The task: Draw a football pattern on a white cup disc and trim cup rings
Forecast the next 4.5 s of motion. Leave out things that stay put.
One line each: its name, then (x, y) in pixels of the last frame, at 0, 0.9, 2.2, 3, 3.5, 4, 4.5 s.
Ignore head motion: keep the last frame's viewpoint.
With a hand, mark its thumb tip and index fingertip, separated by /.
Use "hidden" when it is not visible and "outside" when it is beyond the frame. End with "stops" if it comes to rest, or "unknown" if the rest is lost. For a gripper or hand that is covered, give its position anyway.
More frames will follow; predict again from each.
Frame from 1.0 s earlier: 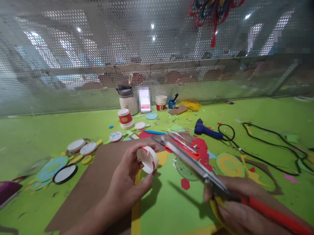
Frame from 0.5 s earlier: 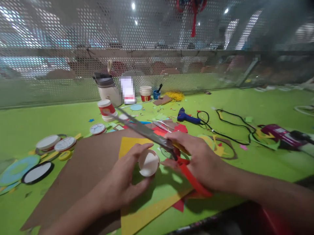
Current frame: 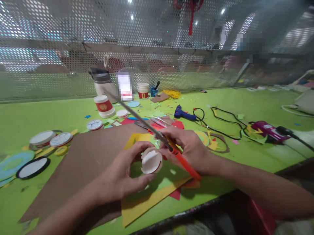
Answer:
large scissors with red and yellow handles: (162, 138) (177, 129) (172, 143) (161, 144) (154, 144) (170, 148) (170, 152)
white cup disc with football pattern: (152, 161) (144, 148) (130, 154) (146, 160) (146, 145) (131, 132) (125, 131)
left hand: (154, 174)/(158, 153) (145, 161)/(147, 137) (112, 171)/(143, 145) (132, 162)/(153, 150) (150, 145)/(152, 138) (129, 131)/(127, 124) (126, 129)/(125, 120)
right hand: (160, 152)/(156, 142) (169, 136)/(164, 125) (165, 150)/(163, 143) (153, 167)/(144, 149) (155, 154)/(145, 139) (162, 159)/(161, 154) (168, 161)/(167, 149)

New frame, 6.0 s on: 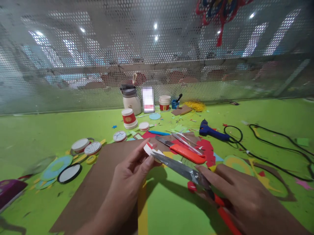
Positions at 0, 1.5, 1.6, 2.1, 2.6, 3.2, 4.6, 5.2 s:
large scissors with red and yellow handles: (200, 180) (201, 183) (201, 183) (201, 184) (201, 185) (202, 185) (196, 170) (197, 172)
white cup disc with football pattern: (152, 151) (152, 152) (153, 152) (153, 153) (154, 153) (155, 155) (164, 162) (172, 171)
left hand: (154, 156)/(152, 141) (155, 155)/(153, 142) (155, 155)/(153, 142) (155, 156)/(152, 142) (155, 155)/(150, 141) (156, 157)/(155, 143) (166, 166)/(164, 147) (175, 185)/(174, 155)
right hand: (212, 188)/(198, 172) (217, 192)/(198, 175) (219, 193)/(198, 175) (213, 193)/(198, 176) (208, 197)/(198, 178) (210, 198)/(199, 179) (201, 178)/(193, 171) (179, 185)/(180, 183)

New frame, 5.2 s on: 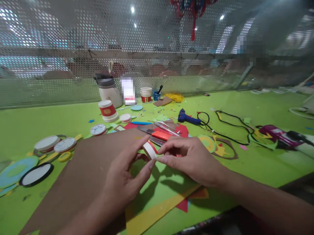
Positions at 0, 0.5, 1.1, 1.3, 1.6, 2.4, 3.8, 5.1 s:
large scissors with red and yellow handles: (169, 146) (169, 146) (169, 146) (169, 146) (171, 149) (173, 150) (176, 151) (174, 146)
white cup disc with football pattern: (150, 151) (152, 151) (150, 151) (148, 148) (139, 141) (132, 139) stops
left hand: (153, 162)/(152, 137) (157, 160)/(152, 138) (153, 152)/(150, 136) (149, 148)/(146, 133) (139, 142)/(137, 129) (133, 139)/(126, 138) (136, 139)/(130, 134) (138, 143)/(134, 128)
right hand: (156, 160)/(157, 160) (158, 156)/(160, 163) (171, 145)/(177, 155) (175, 144)/(168, 134) (187, 158)/(174, 151) (187, 159)/(176, 152) (197, 154)/(176, 145) (183, 154)/(175, 144)

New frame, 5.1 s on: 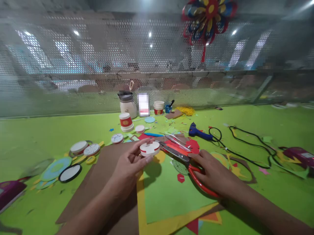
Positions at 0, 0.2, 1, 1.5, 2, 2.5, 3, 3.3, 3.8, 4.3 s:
white cup disc with football pattern: (150, 149) (151, 149) (160, 156) (161, 154) (168, 149) (182, 137) (175, 166) (172, 177) (170, 181) (169, 184)
left hand: (154, 154)/(150, 139) (153, 154)/(151, 140) (159, 166)/(153, 135) (161, 166)/(160, 146) (162, 166)/(159, 145) (150, 153)/(149, 148) (154, 162)/(153, 155) (153, 163)/(151, 160) (129, 138)/(126, 134) (121, 129)/(119, 125)
right hand: (194, 169)/(186, 157) (194, 168)/(186, 157) (163, 167)/(159, 153) (159, 165)/(160, 148) (167, 158)/(166, 142) (182, 148)/(181, 131) (180, 177)/(170, 157) (176, 188)/(166, 166) (174, 196)/(167, 172) (172, 199)/(165, 174)

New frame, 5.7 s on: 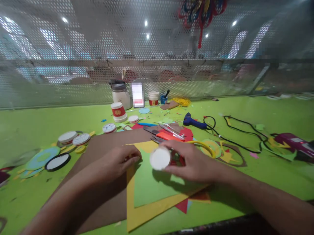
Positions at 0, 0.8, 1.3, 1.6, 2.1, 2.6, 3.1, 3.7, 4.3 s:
white cup disc with football pattern: (160, 159) (162, 142) (158, 148) (151, 146) (154, 152) (159, 147) (158, 151) (152, 159) (153, 157)
left hand: (139, 159)/(141, 163) (153, 131)/(162, 138) (155, 142)/(162, 143) (147, 140)/(154, 141) (151, 143)/(160, 154) (154, 146)/(158, 141) (162, 160)/(161, 146) (157, 169)/(152, 156) (155, 166)/(155, 149)
right hand: (163, 172)/(157, 152) (164, 154)/(159, 133) (161, 160)/(153, 139) (171, 141)/(165, 132) (161, 161)/(158, 155) (162, 143)/(160, 147) (160, 146)/(158, 148) (174, 143)/(170, 145) (194, 116)/(189, 117)

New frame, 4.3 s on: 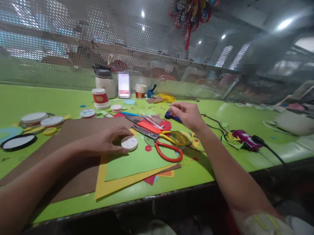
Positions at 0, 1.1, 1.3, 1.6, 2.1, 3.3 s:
translucent white pen: (154, 121) (154, 121) (148, 118) (159, 105) (155, 110) (160, 125)
right hand: (170, 108)/(167, 109) (148, 119)/(148, 115) (145, 123)/(145, 119) (152, 109)/(153, 105) (152, 113)/(151, 111) (159, 123)/(157, 126)

